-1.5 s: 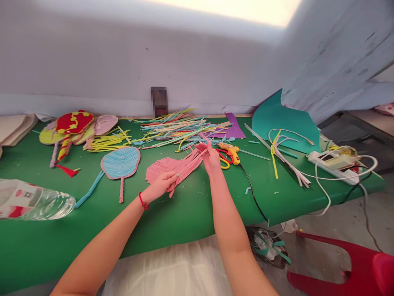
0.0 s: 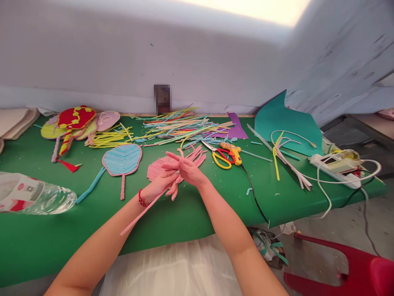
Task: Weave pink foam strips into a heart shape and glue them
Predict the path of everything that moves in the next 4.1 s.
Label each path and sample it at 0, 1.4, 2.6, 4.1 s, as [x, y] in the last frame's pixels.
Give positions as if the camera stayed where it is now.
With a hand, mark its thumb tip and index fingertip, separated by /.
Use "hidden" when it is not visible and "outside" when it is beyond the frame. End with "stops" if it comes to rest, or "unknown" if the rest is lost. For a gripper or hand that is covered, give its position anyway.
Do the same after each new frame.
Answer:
long pink strip: [154, 201] [154, 202] [159, 197] [171, 182]
right hand: [178, 159]/[165, 154] [178, 160]/[161, 174] [196, 147]/[185, 160] [170, 161]/[165, 171]

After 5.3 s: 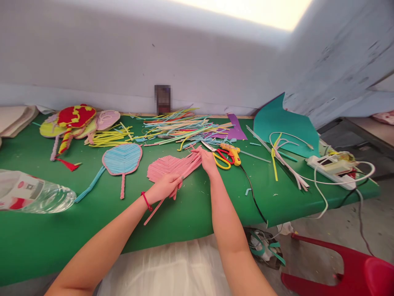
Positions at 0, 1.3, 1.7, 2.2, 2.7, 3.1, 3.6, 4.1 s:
long pink strip: [172, 186] [173, 183] [174, 180] [175, 184] [176, 182] [176, 182] [180, 181] [176, 179]
left hand: [185, 177]/[179, 188] [184, 173]/[180, 182] [182, 172]/[174, 181] [184, 175]/[177, 184] [185, 177]/[178, 185] [185, 177]/[178, 185] [185, 179]/[177, 188] [184, 173]/[177, 182]
right hand: [200, 147]/[191, 155] [180, 160]/[172, 165] [181, 157]/[170, 167] [196, 147]/[185, 157] [206, 144]/[193, 153] [206, 144]/[194, 152] [227, 140]/[214, 147] [202, 143]/[187, 146]

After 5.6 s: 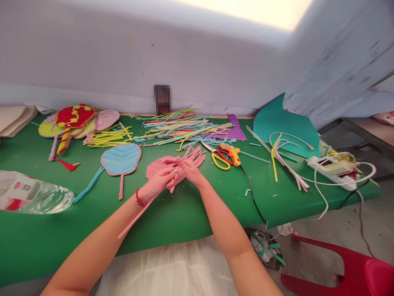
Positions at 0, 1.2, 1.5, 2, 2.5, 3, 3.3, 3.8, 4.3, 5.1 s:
long pink strip: [150, 202] [151, 199] [151, 199] [148, 201] [153, 199] [164, 183] [179, 169] [193, 162] [194, 167] [196, 173]
left hand: [181, 171]/[174, 180] [183, 173]/[172, 183] [183, 174]/[172, 182] [181, 171]/[173, 180] [180, 169]/[175, 179] [178, 167]/[171, 179] [181, 170]/[172, 180] [182, 174]/[175, 184] [183, 178]/[175, 188] [185, 185]/[180, 194]
right hand: [178, 157]/[163, 162] [194, 148]/[185, 161] [194, 149]/[185, 159] [194, 148]/[181, 153] [184, 153]/[171, 157] [185, 150]/[179, 163] [200, 144]/[191, 155] [216, 141]/[206, 151] [225, 143]/[216, 150] [228, 145]/[220, 145]

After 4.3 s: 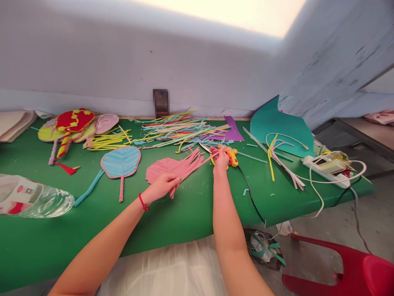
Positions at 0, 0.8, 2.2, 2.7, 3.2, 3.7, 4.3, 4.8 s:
long pink strip: [193, 169] [195, 174] [195, 169] [185, 165] [183, 163] [188, 172] [172, 162] [174, 159]
left hand: [183, 179]/[175, 189] [185, 186]/[180, 194] [177, 181]/[174, 189] [162, 176]/[158, 183] [153, 166]/[153, 170] [156, 167]/[156, 172] [149, 164]/[153, 162] [154, 164]/[155, 157]
right hand: [223, 145]/[214, 151] [226, 146]/[219, 147] [227, 146]/[221, 150] [218, 146]/[212, 150] [213, 146]/[216, 141] [174, 173]/[170, 171] [196, 157]/[195, 159] [196, 152]/[194, 155]

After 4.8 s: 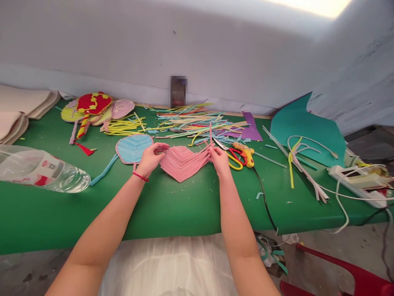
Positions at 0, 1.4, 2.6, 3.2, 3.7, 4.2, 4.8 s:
long pink strip: [187, 151] [198, 177] [193, 180] stops
left hand: [167, 154]/[168, 147] [187, 188]/[192, 171] [183, 188]/[179, 171] [183, 187]/[179, 171] [183, 187]/[177, 170] stops
right hand: [210, 147]/[207, 149] [188, 178]/[187, 181] [183, 176]/[185, 181] stops

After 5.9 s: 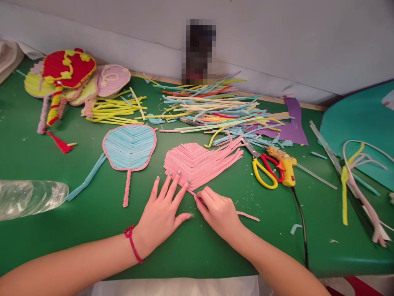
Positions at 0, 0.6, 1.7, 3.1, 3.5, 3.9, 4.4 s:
long pink strip: [209, 204] [209, 203] [200, 189] [202, 187] stops
left hand: [194, 213]/[189, 183] [193, 213]/[190, 185] [192, 212]/[190, 185] [193, 211]/[191, 186] [193, 212]/[192, 186] [193, 213]/[194, 189] unknown
right hand: [198, 196]/[200, 203] [199, 196]/[193, 192] [208, 189]/[199, 189] [214, 181]/[213, 180] [215, 180]/[216, 181] [214, 180]/[215, 180] [216, 177]/[220, 178]

